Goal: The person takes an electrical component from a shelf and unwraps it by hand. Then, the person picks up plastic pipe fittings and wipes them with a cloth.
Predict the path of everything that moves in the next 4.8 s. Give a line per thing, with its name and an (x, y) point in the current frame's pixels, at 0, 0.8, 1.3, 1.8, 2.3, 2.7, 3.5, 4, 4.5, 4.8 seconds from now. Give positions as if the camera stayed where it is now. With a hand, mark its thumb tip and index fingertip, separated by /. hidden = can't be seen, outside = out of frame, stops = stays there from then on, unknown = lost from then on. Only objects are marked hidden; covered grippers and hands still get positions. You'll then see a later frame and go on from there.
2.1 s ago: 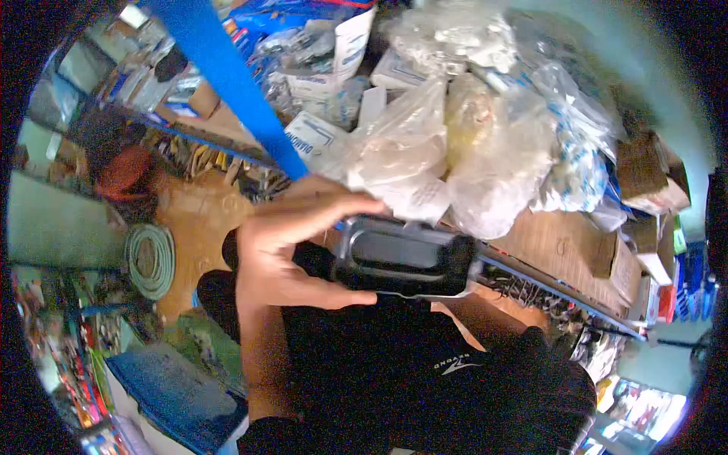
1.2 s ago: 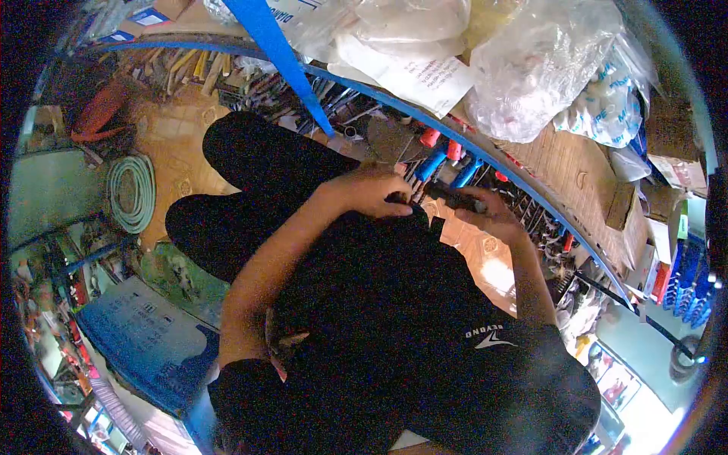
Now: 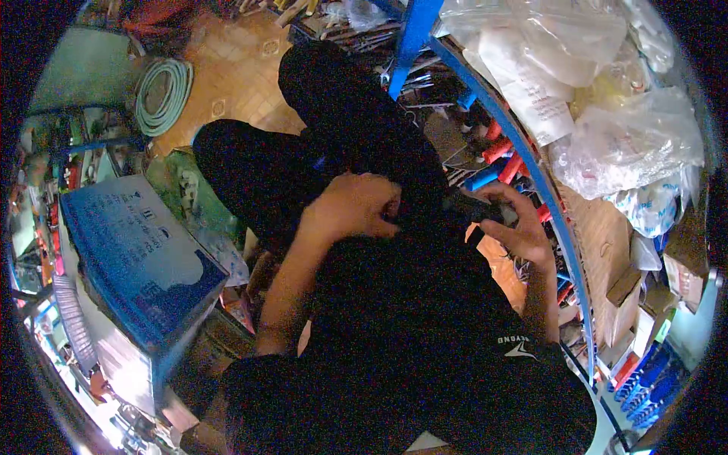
black rectangular device: (469, 209) (410, 224) hidden hidden hidden hidden hidden hidden hidden hidden
small clear plastic bag of electrical components: outside outside outside outside outside outside outside outside (285, 30) (294, 42)
grey wiping cloth: (507, 214) (449, 241) hidden hidden hidden hidden (421, 198) (433, 122) (320, 4) (341, 30)
left hand: (388, 229)/(385, 209) (404, 195)/(406, 185) (404, 191)/(407, 181) (406, 157)/(409, 152) (397, 183)/(401, 175) (415, 193)/(411, 184) outside outside (313, 47)/(291, 18) (299, 62)/(284, 34)
right hand: (480, 228)/(479, 197) (416, 251)/(411, 217) (418, 243)/(413, 214) (393, 215)/(400, 183) (392, 229)/(403, 209) (394, 230)/(404, 219) (393, 212)/(412, 190) (405, 119)/(411, 100) (287, 3)/outside (312, 32)/(326, 27)

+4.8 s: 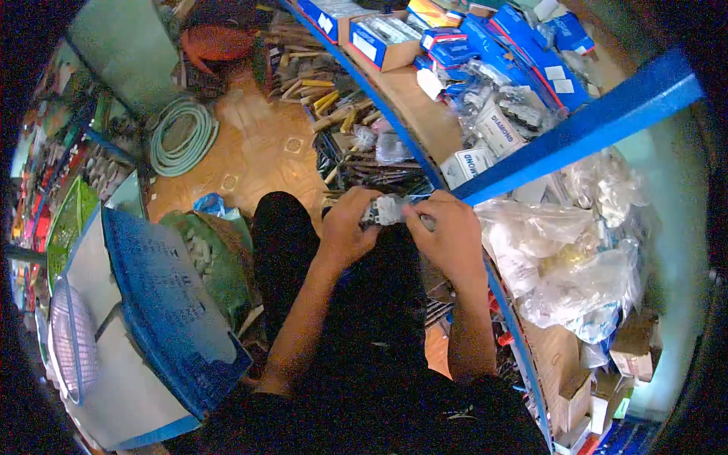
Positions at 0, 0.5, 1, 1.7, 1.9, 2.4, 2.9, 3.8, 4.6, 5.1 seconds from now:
small clear plastic bag of electrical components: (387, 210) (376, 232) (375, 216) (363, 213) (359, 214) (357, 222) (366, 228) (366, 227) (375, 204) (374, 210)
grey wiping cloth: (428, 222) (398, 251) (395, 250) (418, 230) (410, 228) (414, 242) (419, 266) (430, 227) (426, 216) (419, 213)
left hand: (378, 221)/(376, 196) (355, 242)/(361, 221) (356, 222)/(368, 201) (364, 221)/(362, 199) (359, 220)/(352, 200) (356, 227)/(348, 206) (364, 230)/(361, 210) (372, 228)/(366, 214) (373, 209)/(374, 190) (376, 215)/(380, 198)
right hand: (410, 216)/(417, 214) (384, 220)/(377, 215) (390, 222)/(386, 212) (390, 226)/(395, 214) (383, 226)/(394, 218) (393, 229)/(396, 219) (398, 249)/(390, 245) (401, 222)/(404, 219) (400, 211)/(402, 202) (389, 217)/(398, 196)

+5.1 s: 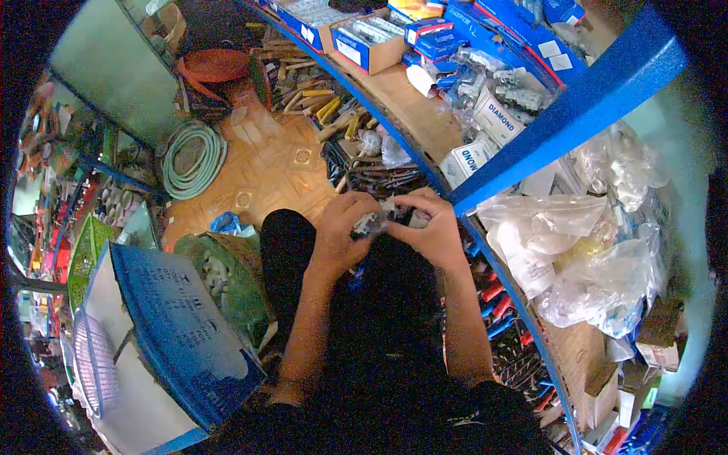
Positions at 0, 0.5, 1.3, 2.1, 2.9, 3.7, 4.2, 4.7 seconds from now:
small clear plastic bag of electrical components: (371, 222) (386, 187) (441, 86) (429, 89) stops
white and black electrical socket module: (400, 213) (431, 185) (400, 249) hidden hidden hidden hidden hidden
grey wiping cloth: (419, 220) (427, 230) (412, 290) (401, 246) (355, 240) (381, 243) (422, 221) (416, 227)
left hand: (374, 227)/(375, 209) (374, 196)/(373, 175) (439, 125)/(413, 79) (372, 236)/(397, 244) (345, 240)/(354, 241) (378, 243)/(385, 233) (388, 216)/(385, 222) (390, 240)/(397, 235)
right hand: (388, 227)/(395, 205) (441, 189)/(439, 186) (407, 256)/(410, 246) (375, 237)/(386, 220) (356, 253)/(362, 236) (378, 254)/(386, 242) (419, 231)/(428, 226) (404, 239)/(415, 230)

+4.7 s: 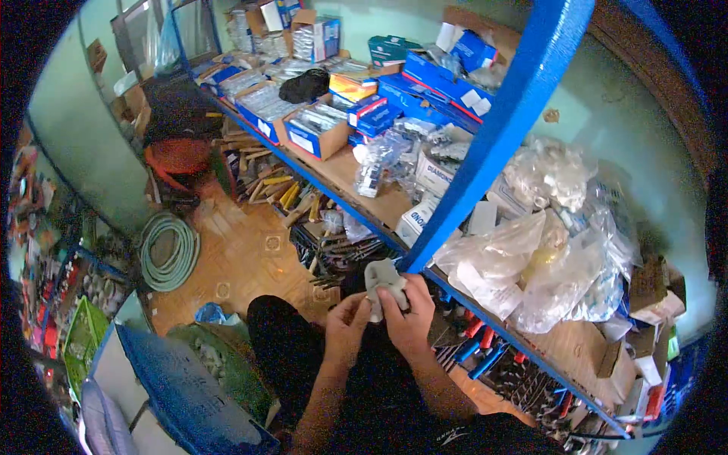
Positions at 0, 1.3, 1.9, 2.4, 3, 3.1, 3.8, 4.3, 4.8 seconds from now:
white and black electrical socket module: hidden (341, 298) (343, 300) (361, 295) (367, 289) (365, 287) (373, 307) (521, 286) (437, 152)
grey wiping cloth: (384, 286) (346, 277) (349, 281) (330, 283) (351, 295) (350, 295) (331, 261) (390, 210) (386, 201)
left hand: (366, 301)/(371, 297) (325, 294)/(340, 290) (331, 301)/(343, 289) (322, 293)/(324, 284) (356, 307)/(350, 289) (357, 310)/(350, 291) (330, 265)/(328, 260) (386, 183)/(356, 158) (379, 191)/(360, 170)
right hand: (377, 297)/(384, 288) (353, 317)/(358, 294) (346, 313)/(353, 297) (368, 297)/(356, 293) (376, 290)/(357, 293) (373, 289)/(354, 290) (380, 304)/(363, 300) (525, 304)/(519, 281) (436, 163)/(431, 143)

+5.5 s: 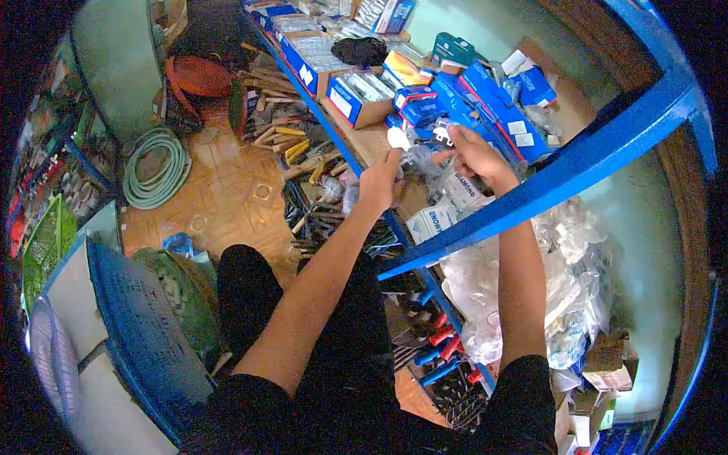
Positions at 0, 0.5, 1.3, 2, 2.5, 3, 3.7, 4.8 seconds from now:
white and black electrical socket module: (444, 134) (446, 130) (441, 145) (428, 150) hidden hidden hidden hidden
grey wiping cloth: (405, 193) (406, 191) (406, 178) (417, 183) (415, 177) (416, 175) (415, 188) (418, 175)
left hand: (399, 180)/(398, 152) (401, 180)/(399, 153) (418, 162)/(424, 145) (416, 163)/(423, 158) (407, 160)/(422, 156) (416, 154)/(427, 151) (408, 160)/(437, 157) (415, 166)/(429, 160)
right hand: (449, 124)/(444, 134) (453, 120)/(445, 134) (450, 132)/(439, 143) (426, 153)/(429, 149) (427, 145)/(435, 142) (426, 147)/(433, 142) (424, 160)/(428, 157) (439, 155)/(446, 145)

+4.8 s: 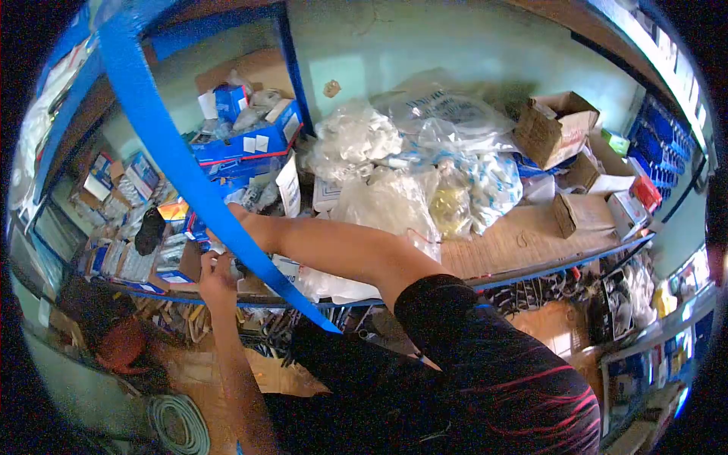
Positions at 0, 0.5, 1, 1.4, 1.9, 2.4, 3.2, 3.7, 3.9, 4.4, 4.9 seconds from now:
grey wiping cloth: (234, 271) (260, 336) (306, 360) (305, 364) (305, 370) (314, 369) (304, 368) (329, 367) (337, 367) (349, 375) (344, 381)
small white plastic pipe fitting: hidden hidden hidden (497, 162) (525, 171) (489, 291) (411, 337) (358, 381) (347, 389) (353, 374) (339, 381)
left hand: (226, 269)/(226, 255) (235, 335)/(214, 341) (296, 360)/(291, 353) (299, 366)/(293, 358) (287, 372)/(290, 362) (297, 371)/(301, 359) (298, 373)/(286, 361) (328, 373)/(317, 355) (341, 378)/(330, 357) (363, 387)/(354, 366) (343, 387)/(342, 375)
right hand: (219, 251)/(215, 240) (233, 256)/(229, 244) (501, 151)/(498, 141) (493, 174)/(493, 158) (517, 172)/(530, 170) (484, 299)/(485, 290) (410, 344)/(413, 337) (360, 386)/(357, 377) (353, 398)/(349, 384) (358, 376)/(356, 373) (356, 387)/(350, 374)

